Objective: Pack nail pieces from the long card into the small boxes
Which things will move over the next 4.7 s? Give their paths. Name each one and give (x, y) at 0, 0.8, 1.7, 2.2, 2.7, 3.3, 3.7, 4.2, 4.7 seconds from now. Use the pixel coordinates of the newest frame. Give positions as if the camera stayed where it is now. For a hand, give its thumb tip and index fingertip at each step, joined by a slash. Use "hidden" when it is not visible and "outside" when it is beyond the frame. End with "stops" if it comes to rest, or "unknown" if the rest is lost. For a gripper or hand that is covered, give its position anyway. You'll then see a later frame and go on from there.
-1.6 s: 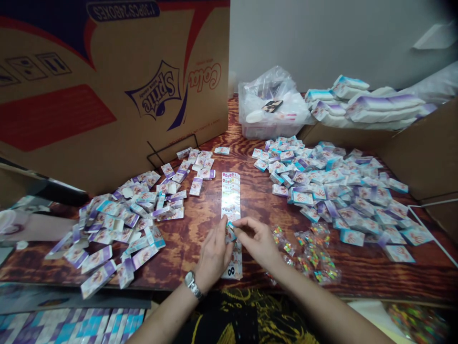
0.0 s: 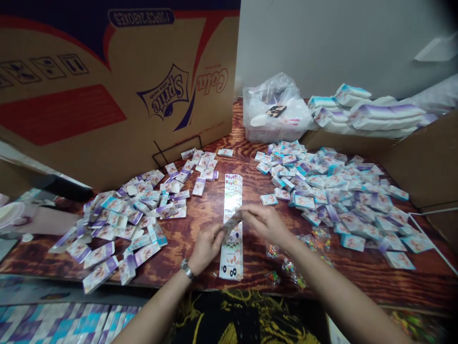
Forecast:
small purple and white box: (199, 187) (199, 187) (199, 187) (200, 184) (219, 235) (224, 239) (227, 240) (229, 245) (233, 240)
long nail sticker card: (233, 221) (236, 236) (272, 280) (256, 248) (240, 225) (237, 228) (237, 224) hidden hidden
small clear bag of colorful pieces: (273, 278) (273, 278) (275, 282) (260, 256) (240, 223) (237, 226) (238, 225) (238, 234) (238, 231)
left hand: (228, 232)/(228, 230) (237, 243)/(241, 230) (215, 223)/(218, 216) (210, 189)/(206, 180) (220, 221)/(232, 227) (226, 225)/(235, 232) (228, 225)/(234, 230) (229, 228)/(235, 231) (231, 247)/(236, 227)
right hand: (242, 217)/(234, 215) (237, 233)/(233, 229) (279, 272)/(271, 277) (257, 250)/(258, 251) (249, 226)/(242, 224) (245, 237)/(234, 237) (241, 228)/(240, 216) (239, 235)/(238, 230) (239, 233)/(239, 226)

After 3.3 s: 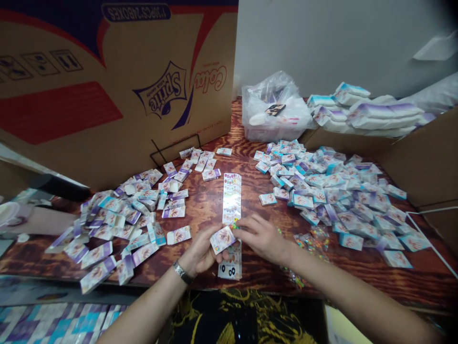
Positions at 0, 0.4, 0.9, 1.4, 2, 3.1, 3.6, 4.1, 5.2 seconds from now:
small purple and white box: (223, 239) (225, 240) (227, 245) (231, 240) (235, 233) (234, 233) stops
left hand: (224, 224)/(233, 231) (226, 225)/(232, 229) (227, 228)/(233, 231) (229, 247)/(234, 226) (231, 249)/(241, 230) (228, 244)/(236, 229) (228, 244)/(234, 230) (228, 242)/(233, 227) (229, 239)/(227, 216)
right hand: (244, 237)/(233, 237) (239, 227)/(238, 216) (237, 234)/(236, 230) (237, 233)/(238, 225) (240, 237)/(234, 224) (238, 235)/(237, 225) (241, 236)/(238, 222) (236, 232)/(234, 228) (236, 239)/(231, 220)

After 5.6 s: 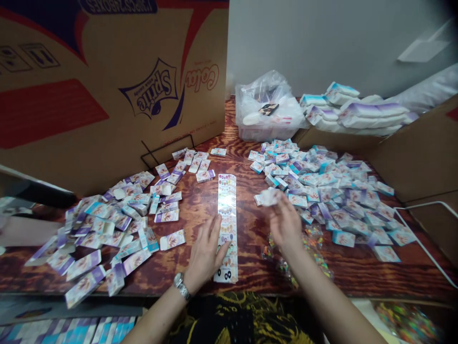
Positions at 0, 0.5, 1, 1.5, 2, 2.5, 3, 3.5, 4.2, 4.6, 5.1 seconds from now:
small purple and white box: (172, 240) (172, 240) (172, 240) (172, 240) (172, 240) (172, 240) (174, 238) (188, 229) (219, 241) (221, 244) (227, 246)
long nail sticker card: (228, 224) (227, 223) (225, 221) (227, 238) (232, 243) (284, 233) (271, 232) (265, 224) (227, 238) hidden hidden
small clear bag of colorful pieces: (274, 237) (274, 237) (274, 237) (274, 237) (274, 237) (274, 237) (270, 236) (268, 235) (230, 242) hidden hidden
left hand: (228, 242)/(224, 217) (227, 247)/(219, 224) (221, 230)/(223, 230) (227, 236)/(231, 231) (232, 242)/(230, 233) (235, 243)/(235, 235) (198, 241)/(201, 229) (194, 233)/(192, 220) (218, 227)/(219, 234) (221, 229)/(218, 239) (231, 255)/(229, 236)
right hand: (274, 202)/(272, 194) (226, 227)/(220, 208) (237, 230)/(230, 228) (231, 237)/(227, 232) (238, 255)/(229, 250) (282, 233)/(282, 238) (273, 233)/(271, 231) (267, 227)/(262, 227) (239, 245)/(230, 243) (236, 251)/(227, 247) (239, 242)/(230, 239)

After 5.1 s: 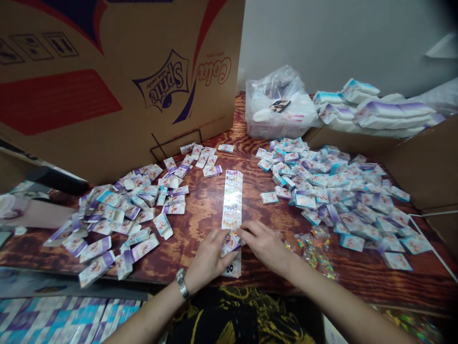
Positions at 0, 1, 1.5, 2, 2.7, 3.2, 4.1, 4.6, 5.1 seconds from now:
small purple and white box: (231, 242) (230, 237) (235, 236) (232, 235) (246, 218) (260, 215) (285, 209) stops
long nail sticker card: (233, 212) (233, 212) (233, 212) (233, 212) (233, 212) (232, 219) (226, 236) (233, 236) (277, 231)
left hand: (236, 251)/(234, 232) (228, 244)/(231, 224) (229, 246)/(236, 232) (230, 243)/(231, 222) (236, 240)/(231, 214) (232, 246)/(232, 231) (224, 221)/(226, 224) (233, 236)/(233, 227) (239, 240)/(238, 231)
right hand: (244, 239)/(235, 235) (241, 243)/(234, 234) (240, 237)/(237, 224) (237, 233)/(234, 230) (260, 216)/(257, 209) (230, 222)/(227, 202) (234, 249)/(227, 249) (237, 231)/(232, 227) (270, 234)/(267, 235)

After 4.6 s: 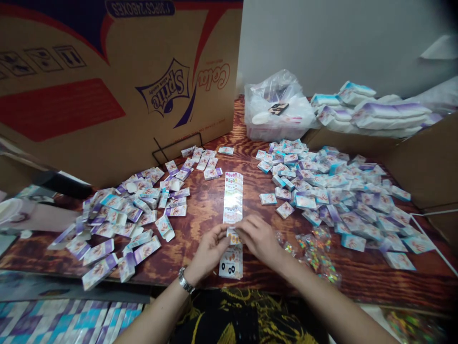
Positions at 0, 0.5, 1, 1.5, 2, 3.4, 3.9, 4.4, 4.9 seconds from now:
small blue and white box: (165, 227) (165, 227) (165, 227) (195, 234) (208, 236) (226, 236) (225, 237) (229, 235) (228, 233)
long nail sticker card: (233, 235) (273, 232) (273, 235) (265, 217) (226, 234) (229, 230) hidden hidden hidden
small clear bag of colorful pieces: (279, 238) (279, 238) (279, 238) (279, 238) (225, 233) (231, 228) (228, 229) hidden hidden
left hand: (234, 236)/(234, 227) (240, 240)/(239, 232) (191, 232)/(194, 223) (191, 239)/(197, 223) (200, 241)/(208, 227) (221, 244)/(224, 225) (221, 243)/(224, 223) (223, 245)/(229, 228) (224, 243)/(227, 224)
right hand: (238, 232)/(233, 228) (271, 235)/(268, 235) (273, 233)/(279, 237) (269, 221)/(266, 215) (235, 236)/(228, 237) (234, 231)/(236, 225) (236, 239)/(230, 234) (235, 234)/(231, 224) (233, 231)/(230, 229)

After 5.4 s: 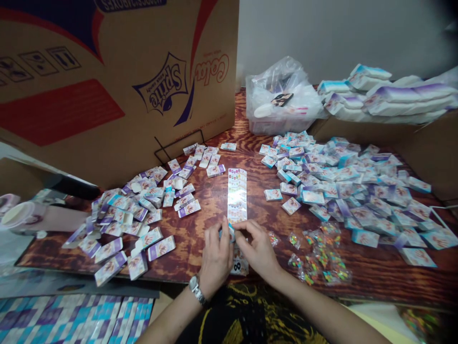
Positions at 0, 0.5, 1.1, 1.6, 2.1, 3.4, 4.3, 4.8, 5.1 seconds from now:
small purple and white box: (189, 208) (189, 208) (189, 208) (189, 208) (189, 208) (189, 208) (189, 208) (193, 206) (202, 215)
long nail sticker card: (237, 208) (237, 208) (237, 208) (237, 208) (238, 218) (232, 235) (275, 232) (269, 239) (268, 239)
left hand: (228, 241)/(227, 218) (228, 241)/(226, 219) (233, 239)/(227, 217) (236, 240)/(231, 214) (237, 245)/(237, 227) (233, 231)/(239, 229) (241, 243)/(241, 233) (200, 218)/(202, 205) (202, 225)/(206, 212)
right hand: (239, 232)/(231, 230) (237, 233)/(232, 230) (241, 236)/(234, 229) (240, 231)/(238, 222) (241, 213)/(241, 194) (239, 244)/(236, 245) (275, 233)/(272, 235) (272, 238)/(275, 241) (270, 238)/(269, 237)

